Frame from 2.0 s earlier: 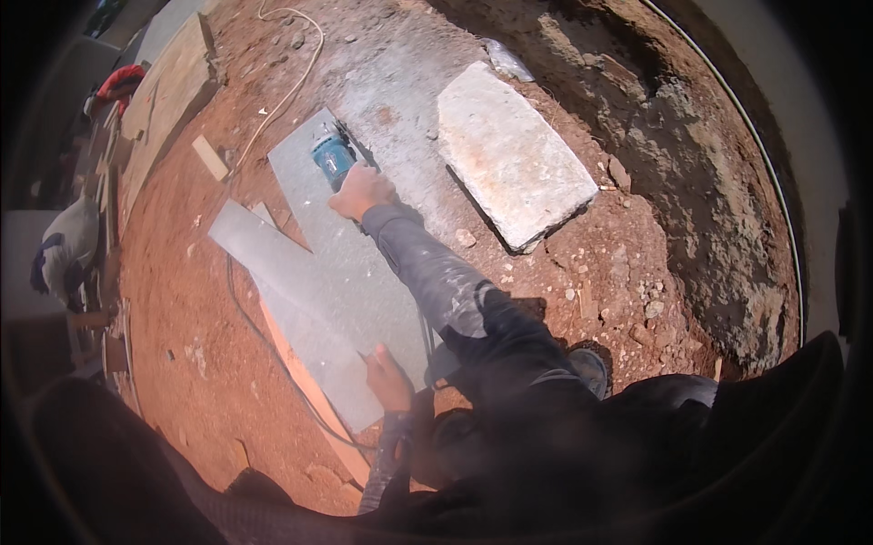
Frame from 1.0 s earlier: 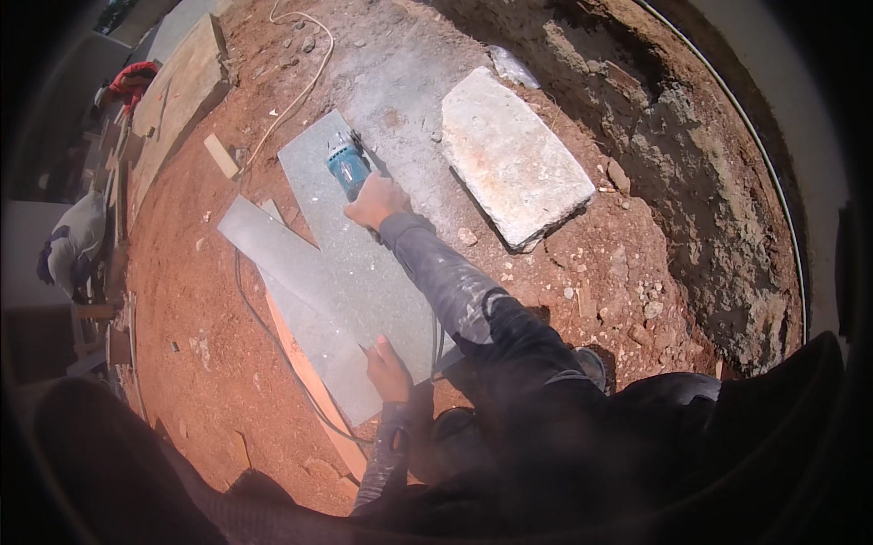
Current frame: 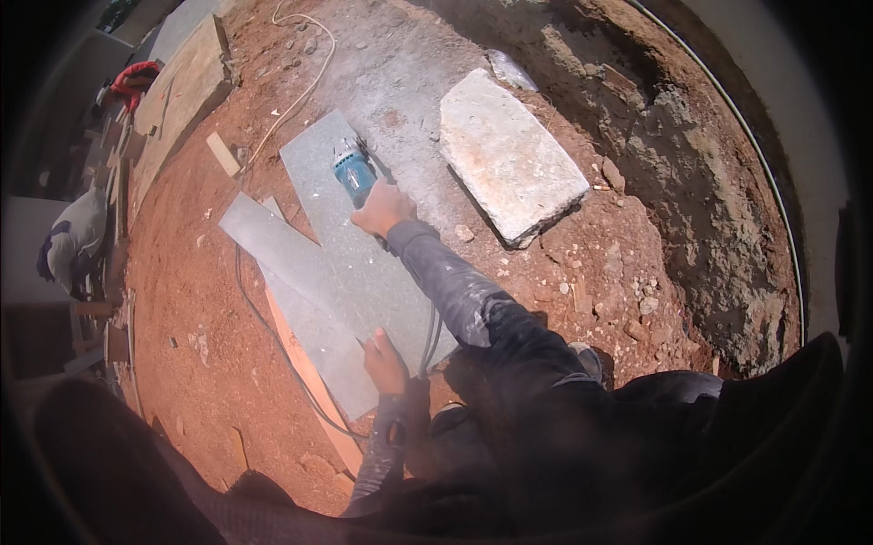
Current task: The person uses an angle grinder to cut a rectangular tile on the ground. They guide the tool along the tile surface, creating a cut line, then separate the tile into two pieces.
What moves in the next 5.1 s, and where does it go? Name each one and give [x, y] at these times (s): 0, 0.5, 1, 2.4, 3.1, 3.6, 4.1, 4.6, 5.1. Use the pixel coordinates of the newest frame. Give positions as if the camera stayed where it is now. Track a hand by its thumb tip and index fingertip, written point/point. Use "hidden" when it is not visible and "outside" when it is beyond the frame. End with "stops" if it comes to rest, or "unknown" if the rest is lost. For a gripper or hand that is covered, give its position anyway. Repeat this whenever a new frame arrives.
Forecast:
blue angle grinder: [356, 178] [361, 184] [366, 194] [391, 232] [406, 255] [418, 274] [432, 294] [454, 298] [513, 258]
left hand: [378, 330]/[384, 347] [378, 329]/[384, 346] [378, 327]/[382, 339] [377, 321]/[381, 334] [376, 319]/[380, 331] [376, 319]/[380, 329] [375, 318]/[380, 330] [385, 320]/[385, 325] [430, 349]/[409, 337]
right hand: [360, 216]/[384, 190] [365, 224]/[388, 199] [372, 235]/[398, 206] [396, 276]/[423, 244] [415, 300]/[439, 269] [426, 318]/[450, 287] [439, 341]/[464, 312] [456, 348]/[483, 317] [501, 310]/[525, 283]

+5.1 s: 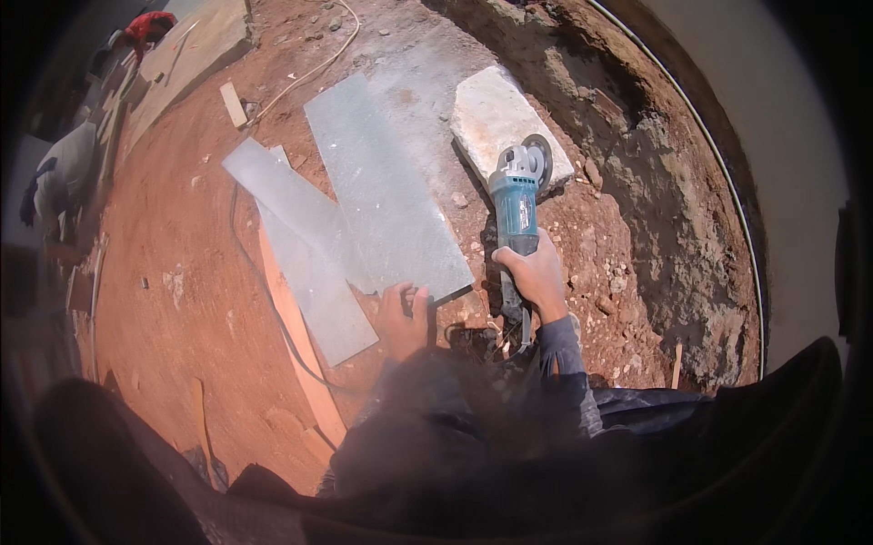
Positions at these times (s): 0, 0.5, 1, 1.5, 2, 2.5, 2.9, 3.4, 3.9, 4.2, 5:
blue angle grinder: [516, 211] [522, 213] [508, 209] [472, 188] [365, 227] [260, 321] [242, 343] [246, 346] [242, 349] stops
left hand: [426, 292]/[406, 281] [522, 310]/[498, 270] [508, 308]/[497, 276] [391, 274]/[360, 273] [389, 315]/[373, 303] [403, 376]/[401, 366] [372, 418]/[372, 400] [333, 383]/[336, 380] [309, 378]/[302, 380] [335, 353]/[316, 353] [388, 328]/[379, 323]
right hand: [502, 252]/[521, 237] [506, 251]/[521, 241] [494, 248]/[509, 237] [463, 226]/[487, 210] [367, 268]/[384, 235] [280, 350]/[284, 316] [266, 363]/[248, 336] [282, 371]/[258, 344] [281, 368]/[264, 338] [279, 241]/[279, 215] [389, 90]/[395, 80]

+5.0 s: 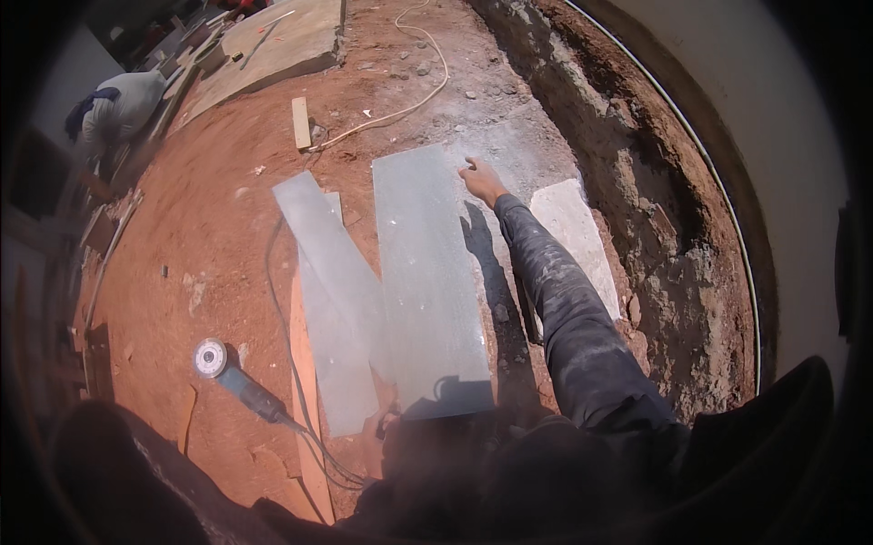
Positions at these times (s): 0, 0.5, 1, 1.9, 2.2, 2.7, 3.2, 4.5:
wide grey rectangular tile: [430, 275] [430, 275] [430, 275] [430, 275] [430, 275] [440, 286] [410, 250] [433, 182]
left hand: [395, 417]/[388, 407] [378, 445]/[374, 440] [382, 444]/[379, 438] [392, 425]/[389, 416] [401, 410]/[399, 404] [416, 390]/[422, 399] [402, 356]/[419, 356] [442, 262]/[473, 281]
right hand: [459, 170]/[467, 158] [426, 165]/[446, 148] [432, 179]/[447, 168] [471, 314]/[483, 284] [483, 402]/[492, 359] [494, 387]/[501, 368] [429, 322]/[441, 286] [467, 168]/[480, 191]

